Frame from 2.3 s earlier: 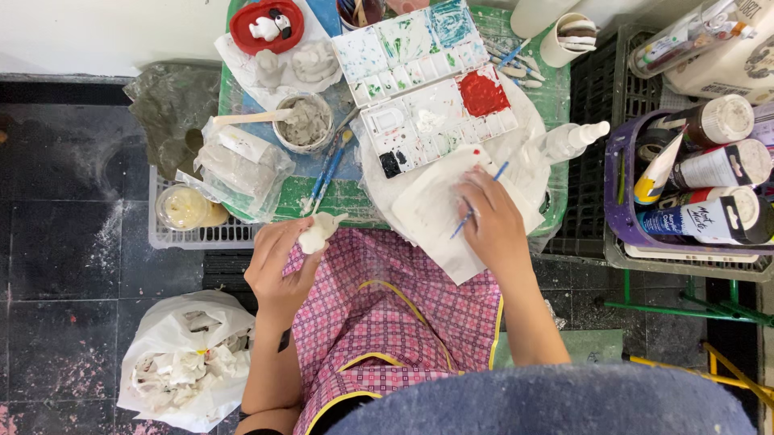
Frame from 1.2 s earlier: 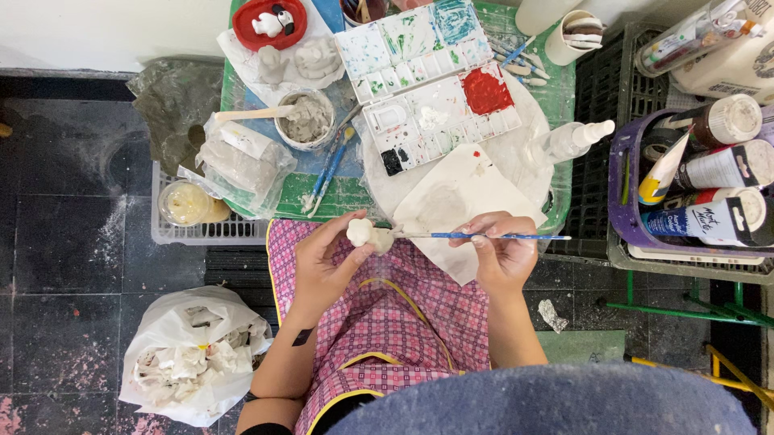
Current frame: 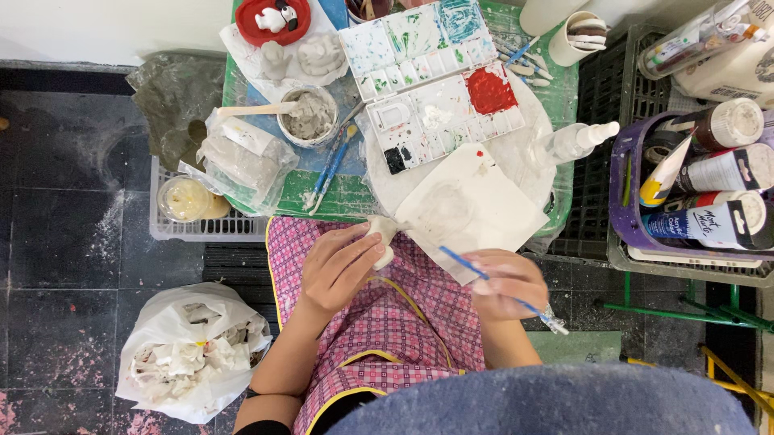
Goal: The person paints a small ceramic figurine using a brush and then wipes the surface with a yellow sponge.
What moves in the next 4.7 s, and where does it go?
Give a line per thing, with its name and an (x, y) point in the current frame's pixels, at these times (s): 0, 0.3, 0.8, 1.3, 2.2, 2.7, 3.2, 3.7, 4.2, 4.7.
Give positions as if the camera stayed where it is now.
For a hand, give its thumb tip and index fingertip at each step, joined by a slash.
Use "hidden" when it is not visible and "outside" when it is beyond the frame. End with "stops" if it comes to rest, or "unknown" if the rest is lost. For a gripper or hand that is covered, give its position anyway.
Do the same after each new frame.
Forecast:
small white clay figurine: (383, 239) (390, 246) (396, 250) (395, 250) (403, 256) (398, 258) (397, 255) (398, 257) stops
thin blue paintbrush: (486, 278) (469, 239) (459, 240) (456, 238) (455, 242) stops
left hand: (381, 261)/(379, 245) (386, 266)/(388, 253) (395, 272)/(395, 259) (388, 271)/(391, 255) (394, 275)/(400, 261) (399, 275)/(393, 257) (399, 274)/(390, 256) (396, 273)/(395, 263) (395, 277)/(390, 261) (397, 278)/(387, 257)
right hand: (479, 283)/(488, 280) (441, 240)/(448, 234) (427, 243)/(433, 239) (421, 253)/(429, 236) (421, 248)/(430, 245) (418, 265)/(423, 250) (422, 275)/(434, 238) (421, 256)/(427, 241) (422, 256)/(426, 250) (421, 268)/(424, 255)

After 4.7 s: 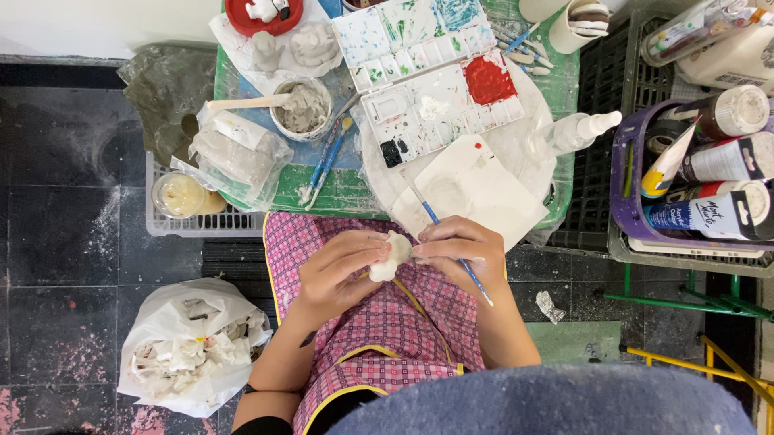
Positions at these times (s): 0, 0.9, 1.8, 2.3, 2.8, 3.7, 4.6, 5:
small white clay figurine: (391, 255) (358, 228) (369, 238) (368, 236) (299, 201) (327, 190) (348, 212) (357, 222)
thin blue paintbrush: (447, 238) (478, 229) (439, 224) (437, 226) (400, 133) outside (505, 223) (490, 219)
left hand: (393, 272)/(382, 250) (357, 240)/(345, 207) (367, 248)/(357, 212) (365, 248)/(350, 212) (279, 203)/(290, 181) (320, 194)/(324, 172) (344, 220)/(337, 189) (357, 232)/(345, 195)
right hand: (417, 261)/(420, 248) (455, 228)/(453, 218) (413, 233)/(410, 213) (418, 226)/(411, 215) (382, 129)/(371, 116) outside (505, 218)/(502, 215) (487, 214)/(483, 211)

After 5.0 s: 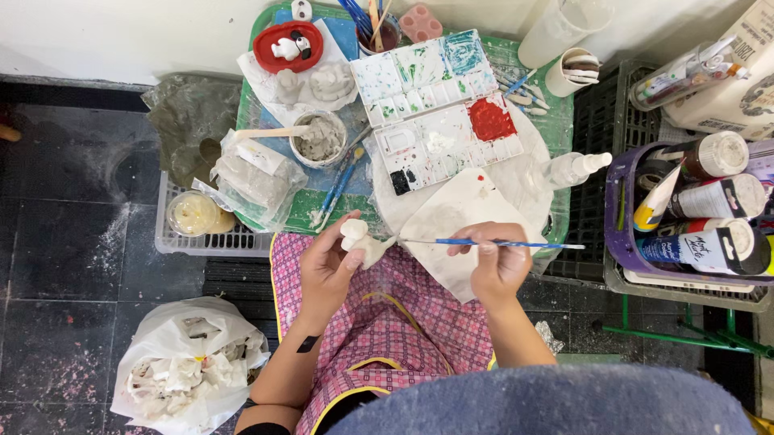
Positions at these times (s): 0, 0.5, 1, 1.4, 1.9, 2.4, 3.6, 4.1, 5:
small white clay figurine: (363, 242) (366, 246) (374, 248) (376, 249) (380, 252) (379, 255) (384, 278) (383, 269) (362, 256)
thin blue paintbrush: (489, 243) (477, 256) (471, 250) (475, 245) (470, 235) (466, 222) (450, 255) (491, 314) (468, 292)
left hand: (362, 251)/(352, 216) (365, 256)/(354, 220) (358, 238)/(386, 230) (362, 237)/(395, 236) (365, 234)/(408, 248) (367, 238)/(410, 257) (383, 289)/(378, 280) (380, 276)/(375, 271) (368, 270)/(344, 237)
right hand: (486, 238)/(482, 235) (468, 253)/(468, 251) (469, 246)/(458, 244) (474, 241)/(463, 241) (478, 228)/(464, 233) (462, 219)/(449, 224) (415, 283)/(444, 261) (486, 312)/(480, 297) (473, 297)/(459, 287)

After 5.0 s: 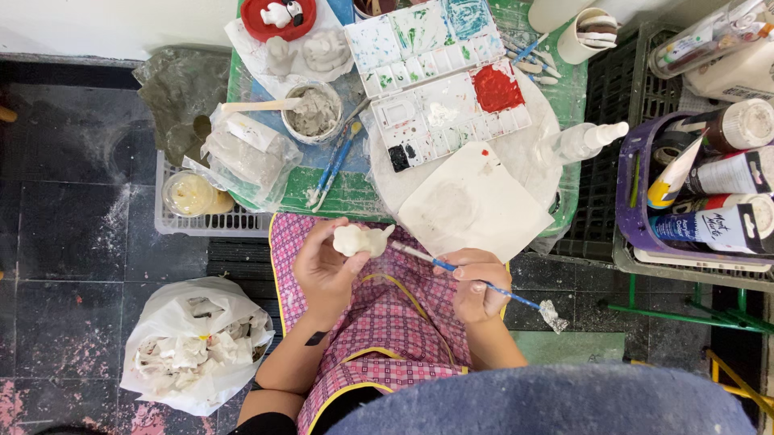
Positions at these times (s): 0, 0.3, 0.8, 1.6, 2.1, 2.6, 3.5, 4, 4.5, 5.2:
small white clay figurine: (360, 240) (357, 235) (365, 235) (380, 244) (383, 243) (389, 246) (389, 250) (390, 248) (387, 248) (388, 255)
thin blue paintbrush: (472, 279) (474, 250) (465, 254) (444, 237) (441, 237) (435, 234) (438, 240) stops
left hand: (367, 255)/(341, 221) (350, 245)/(346, 211) (350, 231)/(369, 213) (368, 244)/(379, 221) (377, 247)/(384, 220) (377, 249)/(389, 223) (383, 255)/(392, 225) (384, 257)/(387, 223) (384, 261)/(381, 224) (395, 276)/(381, 238)
right hand: (477, 284)/(462, 273) (483, 250)/(466, 245) (473, 256)/(458, 254) (412, 262)/(437, 248) (411, 253)/(437, 247) (409, 260)/(436, 242) (410, 268)/(438, 254) (411, 263)/(439, 247) stops

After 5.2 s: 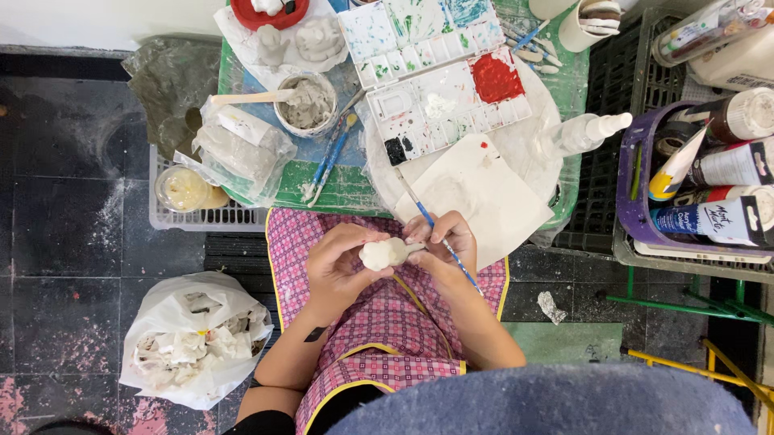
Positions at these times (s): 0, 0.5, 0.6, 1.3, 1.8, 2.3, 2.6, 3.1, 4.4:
small white clay figurine: (386, 253) (390, 257) (390, 257) (394, 262) (394, 261) (391, 265) (392, 265) (402, 263) (389, 237)
thin blue paintbrush: (439, 233) (448, 231) (447, 232) (444, 233) (445, 233) (445, 239) (472, 234) (446, 236) (443, 229)
left hand: (392, 274)/(378, 236) (396, 274)/(380, 246) (397, 275)/(380, 246) (403, 277)/(387, 247) (399, 276)/(386, 248) (399, 283)/(384, 250) (399, 283)/(384, 251) (397, 278)/(403, 270) (381, 243)/(387, 213)
right hand: (410, 258)/(438, 239) (422, 250)/(449, 239) (421, 250)/(448, 240) (422, 256)/(448, 248) (418, 269)/(447, 244) (418, 265)/(447, 252) (446, 261)/(475, 248) (414, 256)/(439, 241) (416, 241)/(437, 230)

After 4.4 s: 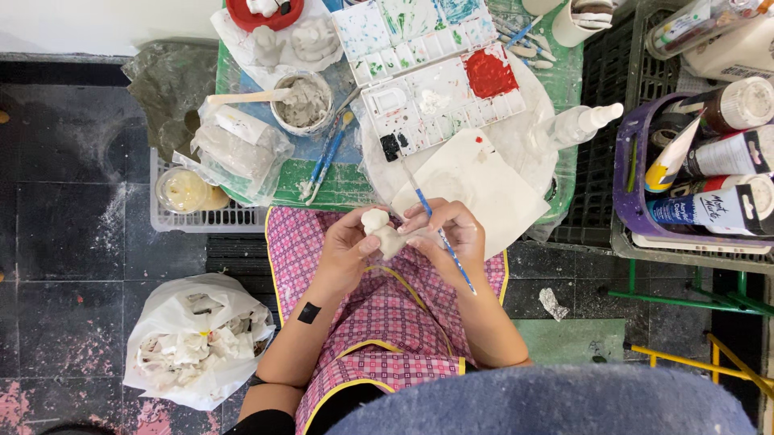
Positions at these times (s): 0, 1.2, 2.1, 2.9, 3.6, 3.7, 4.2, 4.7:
thin blue paintbrush: (438, 226) (500, 227) (491, 221) (495, 230) (492, 231) (497, 228) (484, 234) (469, 266)
left hand: (376, 240)/(382, 211) (367, 217)/(402, 218) (364, 220)/(387, 212) (376, 240)/(369, 211) (381, 253)/(363, 218) (381, 255)/(362, 220) (379, 255)/(361, 220) (386, 253)/(361, 229)
right hand: (411, 238)/(432, 227) (501, 226)/(484, 224) (487, 219)/(474, 215) (498, 228)/(485, 224) (485, 229)/(474, 226) (494, 227)/(482, 223) (489, 231)/(472, 228) (460, 266)/(469, 254)

